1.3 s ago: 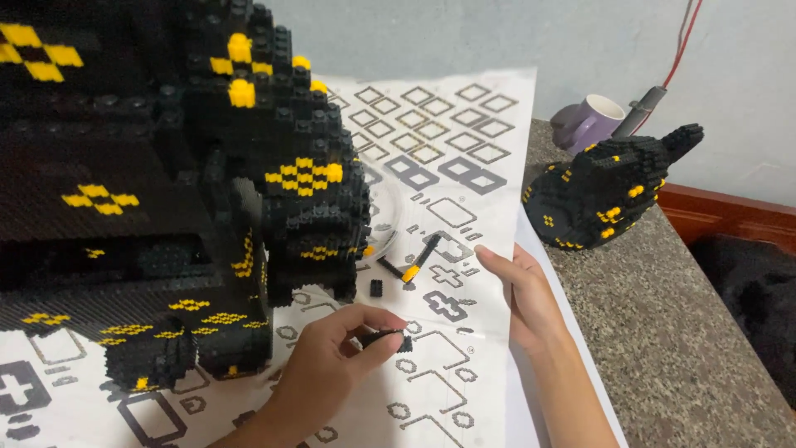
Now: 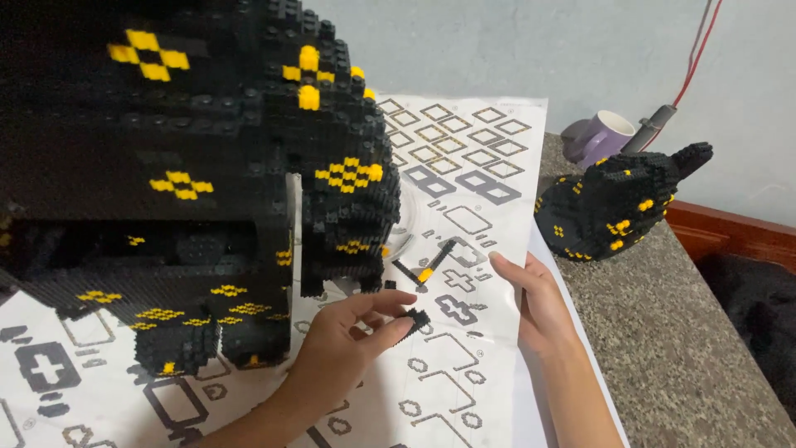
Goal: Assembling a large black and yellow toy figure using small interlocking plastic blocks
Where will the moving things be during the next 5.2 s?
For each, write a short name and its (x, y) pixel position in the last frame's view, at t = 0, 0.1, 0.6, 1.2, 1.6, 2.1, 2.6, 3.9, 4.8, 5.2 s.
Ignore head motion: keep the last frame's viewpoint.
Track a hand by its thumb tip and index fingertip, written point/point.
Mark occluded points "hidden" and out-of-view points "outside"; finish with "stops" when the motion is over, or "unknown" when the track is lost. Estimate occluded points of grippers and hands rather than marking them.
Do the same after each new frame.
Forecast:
small black block assembly: (412, 322) (410, 321) (403, 294) (422, 305) (417, 302) (412, 299) (415, 309) (417, 350) stops
printed paper instruction sheet: (284, 368) (283, 370) (263, 383) stops
left hand: (406, 320)/(418, 302) (405, 320)/(418, 304) (394, 316)/(406, 287) (408, 329)/(406, 311) (406, 324)/(404, 288) (404, 322)/(408, 272) (407, 332)/(417, 281) (398, 365)/(416, 343) stops
right hand: (494, 259)/(483, 237) (494, 260)/(484, 238) (493, 278)/(492, 240) (440, 292)/(430, 280) (434, 302)/(430, 271) (428, 307)/(421, 273) (428, 300)/(421, 274) (498, 282)/(498, 272) (500, 269)/(500, 237) (499, 269)/(495, 237)

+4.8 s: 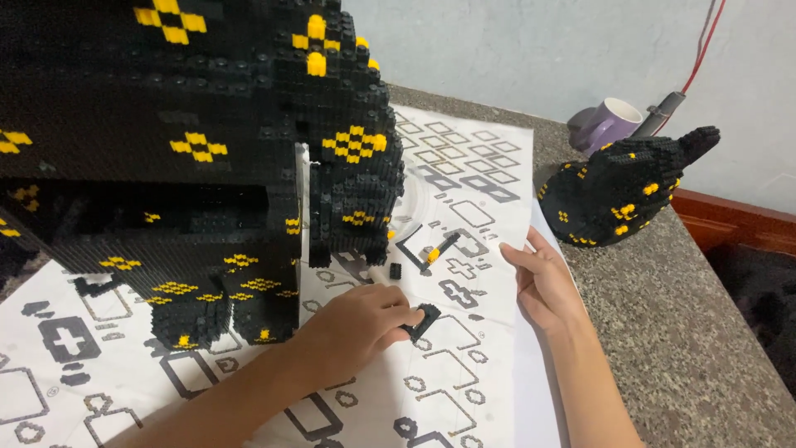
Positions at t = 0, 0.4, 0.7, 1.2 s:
left hand: (404, 335)/(419, 321) (404, 335)/(418, 320) (403, 335)/(418, 322) (422, 352)/(418, 322)

